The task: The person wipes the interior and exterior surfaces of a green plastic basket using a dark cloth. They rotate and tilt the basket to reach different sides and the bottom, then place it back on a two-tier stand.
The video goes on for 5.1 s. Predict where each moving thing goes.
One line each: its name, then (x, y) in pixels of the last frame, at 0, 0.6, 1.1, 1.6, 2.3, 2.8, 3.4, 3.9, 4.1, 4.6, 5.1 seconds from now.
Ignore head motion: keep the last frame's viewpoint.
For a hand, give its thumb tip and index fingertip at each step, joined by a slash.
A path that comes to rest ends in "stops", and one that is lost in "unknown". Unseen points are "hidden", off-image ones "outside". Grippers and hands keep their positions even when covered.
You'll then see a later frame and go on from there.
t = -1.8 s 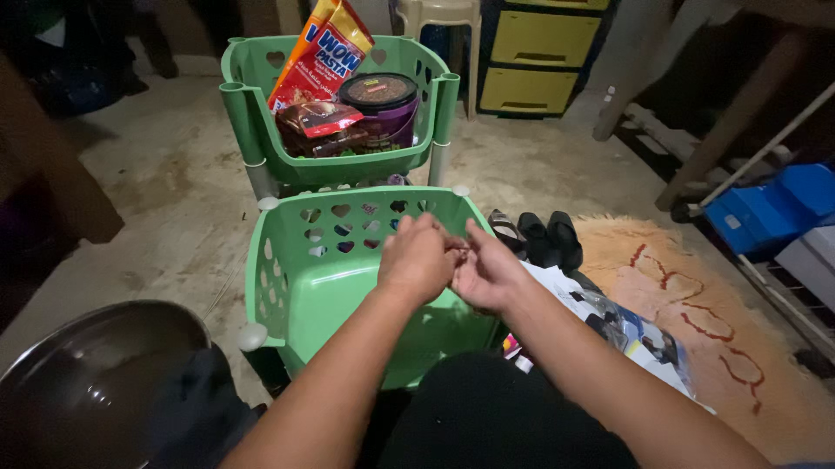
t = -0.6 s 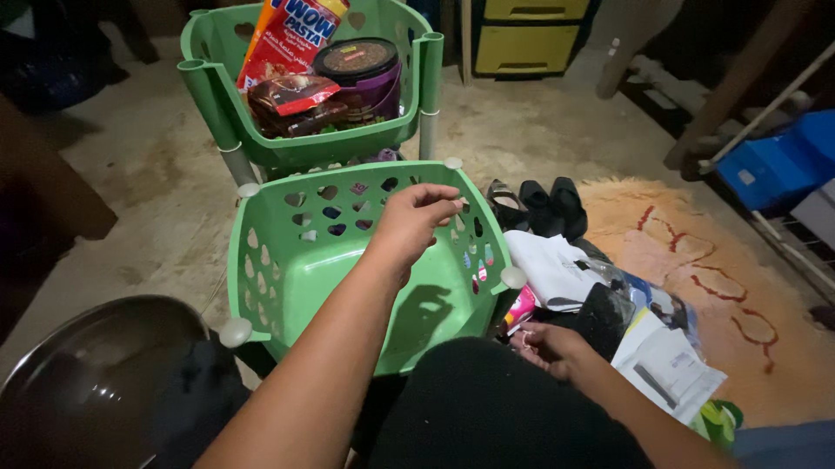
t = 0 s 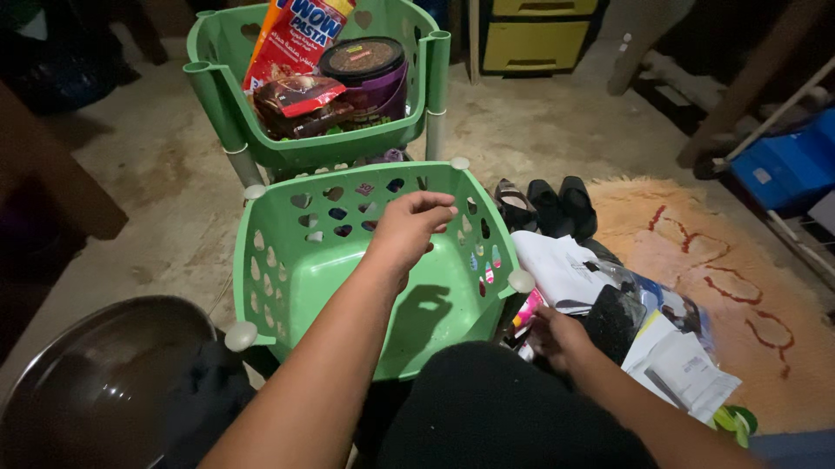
left hand: (453, 212)/(452, 203) (445, 216)/(444, 208) (443, 214)/(441, 207) (439, 219)/(438, 212) (440, 226)/(438, 219) (438, 228)/(438, 222) (420, 214)/(422, 211) (335, 102)/(340, 97) (291, 158)/(297, 156) (162, 307)/(169, 316) (198, 428)/(190, 388)
right hand: (540, 308)/(534, 317) (510, 362)/(508, 356) (513, 374)/(509, 355) (509, 379)/(508, 357) (510, 367)/(510, 352) (510, 363)/(512, 351) (515, 350)/(512, 341) (539, 238)/(531, 233) (469, 205)/(459, 198) (283, 265)/(279, 266) (286, 205)/(279, 202)

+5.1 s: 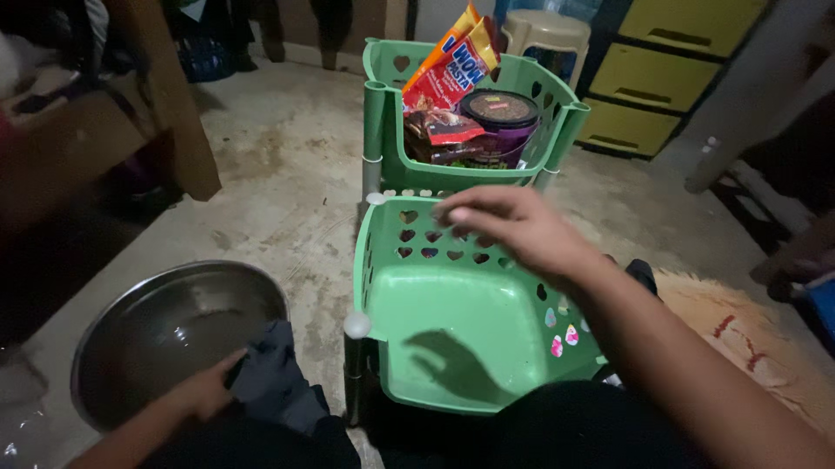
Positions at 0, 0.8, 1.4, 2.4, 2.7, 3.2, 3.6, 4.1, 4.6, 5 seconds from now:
empty green plastic basket with legs: (467, 307) (498, 315) (574, 296) (652, 211) (590, 309) (533, 324) (513, 304) (493, 263) (512, 306) (482, 353)
left hand: (243, 393)/(242, 351) (387, 315)/(386, 303) (409, 291)/(415, 283) (438, 275)/(427, 240) (516, 200)/(507, 117) (492, 312)/(519, 239) (472, 317)/(488, 219) (474, 310)/(479, 215) (465, 318)/(491, 226) (503, 338)/(559, 286)
right hand: (456, 217)/(439, 210) (626, 301)/(620, 295) (762, 244)/(746, 232) outside (662, 310)/(674, 235) (534, 331)/(529, 260) outside (557, 265)/(549, 245) (602, 260)/(598, 224) (594, 347)/(649, 273)

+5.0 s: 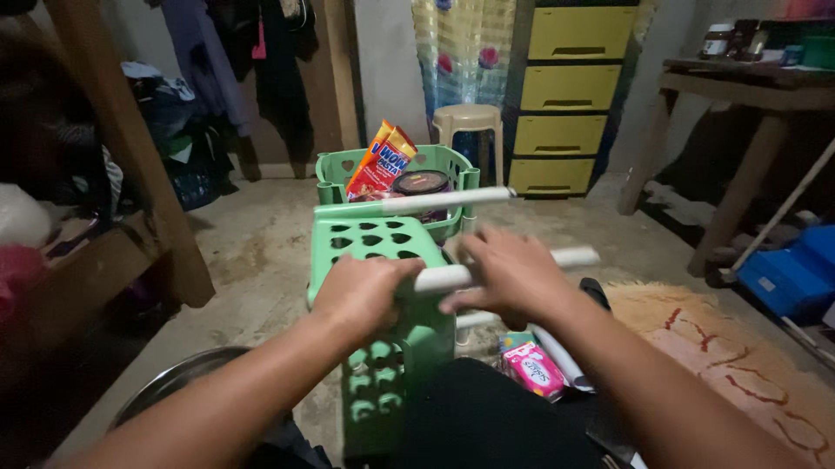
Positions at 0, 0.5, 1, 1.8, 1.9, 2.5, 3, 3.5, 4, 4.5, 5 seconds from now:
empty green plastic basket with legs: (385, 319) (421, 294) (413, 298) (414, 325) (409, 324) (435, 340) stops
dark grey cloth: (275, 420) (275, 420) (275, 420) (275, 420) (275, 420) (274, 434) (277, 429) (281, 275) (389, 250) (410, 244) (404, 253)
left hand: (393, 306)/(420, 270) (371, 251)/(360, 209) (308, 318)/(305, 320) (336, 335)/(332, 318) (330, 331)/(331, 318) (255, 435)/(248, 406) (244, 410)/(236, 403) (273, 212)/(268, 206) (363, 183)/(370, 185) (380, 209)/(407, 226) (392, 225)/(389, 230)
right hand: (441, 296)/(463, 251) (547, 324)/(539, 302) (531, 356)/(540, 358) (504, 380)/(510, 369) (505, 377)/(512, 369) (565, 329)/(573, 315) (560, 278)/(566, 261) (430, 250)/(421, 239) (406, 252)/(389, 241) (434, 202)/(397, 214) (402, 235)/(389, 250)

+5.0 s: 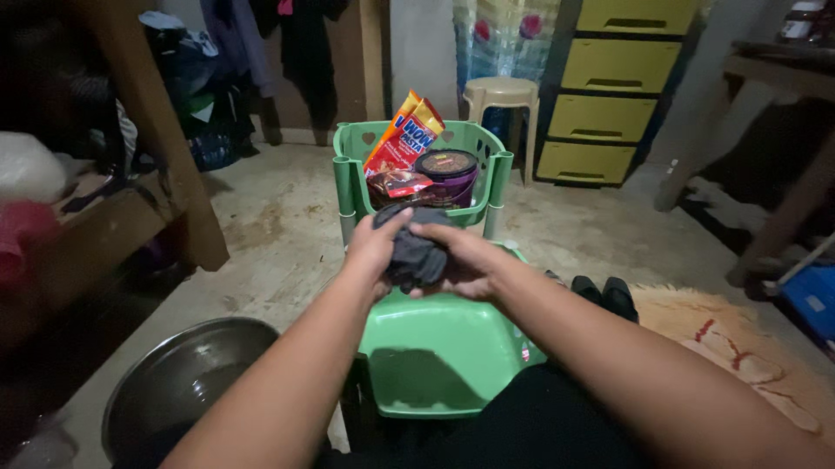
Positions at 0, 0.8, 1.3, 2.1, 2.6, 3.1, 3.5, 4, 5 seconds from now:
empty green plastic basket with legs: (441, 336) (455, 325) (528, 274) (529, 169) (557, 198) (577, 270) (571, 233) (580, 153) (485, 308)
dark grey cloth: (415, 248) (433, 276) (456, 318) hidden hidden (441, 338) (440, 346) (420, 274) (404, 429)
left hand: (406, 211)/(403, 215) (381, 313)/(363, 284) (417, 244)/(420, 249) (430, 218)/(386, 195) (434, 287)/(368, 229) (444, 344)/(387, 279) (439, 291)/(370, 228) (407, 162)/(313, 61) (370, 374)/(292, 289)
right hand: (415, 224)/(400, 238) (433, 270)/(429, 257) (434, 366)/(430, 293) (453, 295)/(440, 251) (440, 337)/(411, 267) (452, 411)/(411, 315) (443, 367)/(435, 321) (420, 291)/(396, 230) (415, 420)/(384, 384)

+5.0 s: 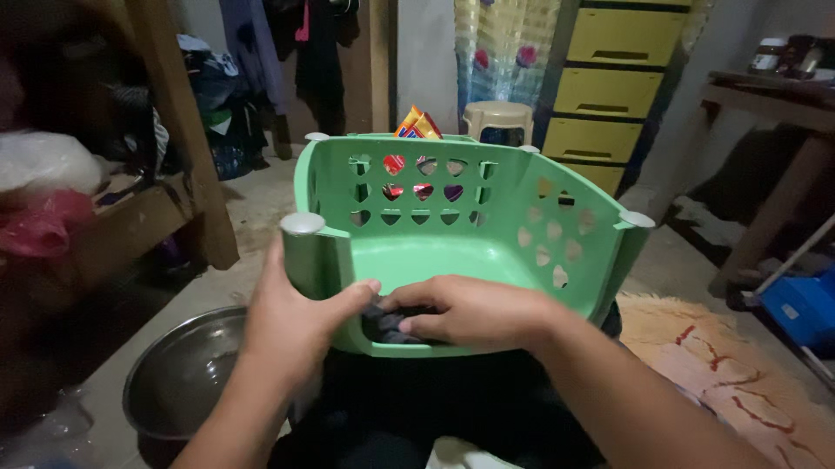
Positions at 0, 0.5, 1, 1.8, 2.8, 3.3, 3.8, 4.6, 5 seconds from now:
empty green plastic basket with legs: (457, 245) (467, 243) (441, 266) (441, 261) (446, 267) (454, 270) (454, 272) (432, 266) (432, 268)
dark grey cloth: (394, 323) (379, 279) (379, 322) (360, 314) (434, 340) (342, 299) (430, 251) (467, 338) (426, 357)
left hand: (371, 286)/(316, 229) (378, 309)/(341, 251) (300, 321)/(283, 291) (372, 223)/(391, 132) (381, 187)/(367, 112) (383, 175)/(377, 120) (382, 171)/(369, 133) (356, 300)/(341, 252) (332, 311)/(321, 261)
right hand: (403, 331)/(381, 313) (376, 321)/(370, 296) (411, 356)/(391, 317) (377, 375)/(346, 316) (449, 392)/(419, 348) (388, 335)/(350, 308) (436, 279)/(433, 255) (450, 340)/(459, 303) (419, 369)/(427, 330)

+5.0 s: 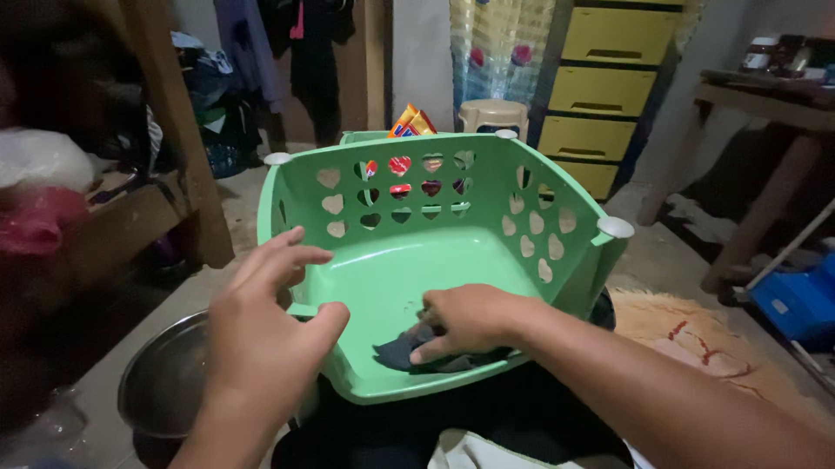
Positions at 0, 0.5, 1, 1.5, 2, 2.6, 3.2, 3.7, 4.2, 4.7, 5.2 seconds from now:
dark grey cloth: (424, 352) (424, 342) (424, 342) (462, 295) (453, 301) (453, 302) (459, 300) (452, 302) (456, 254) (499, 311) (411, 346)
left hand: (332, 306)/(320, 257) (331, 308)/(304, 270) (334, 310)/(299, 281) (331, 306)/(309, 280) (333, 322)/(311, 299) (329, 307)/(305, 278) (337, 299)/(318, 308) (336, 303)/(319, 325) (331, 308)/(328, 323) (325, 284)/(317, 295) (331, 303)/(312, 317)
right hand: (417, 363)/(424, 325) (446, 345)/(438, 319) (445, 347)/(421, 334) (460, 253)/(457, 234) (425, 365)/(422, 366) (392, 384)/(403, 385) (409, 376)/(465, 388) (381, 388)/(395, 384) (410, 300)/(388, 270) (464, 319)/(471, 310) (363, 388)/(352, 388)

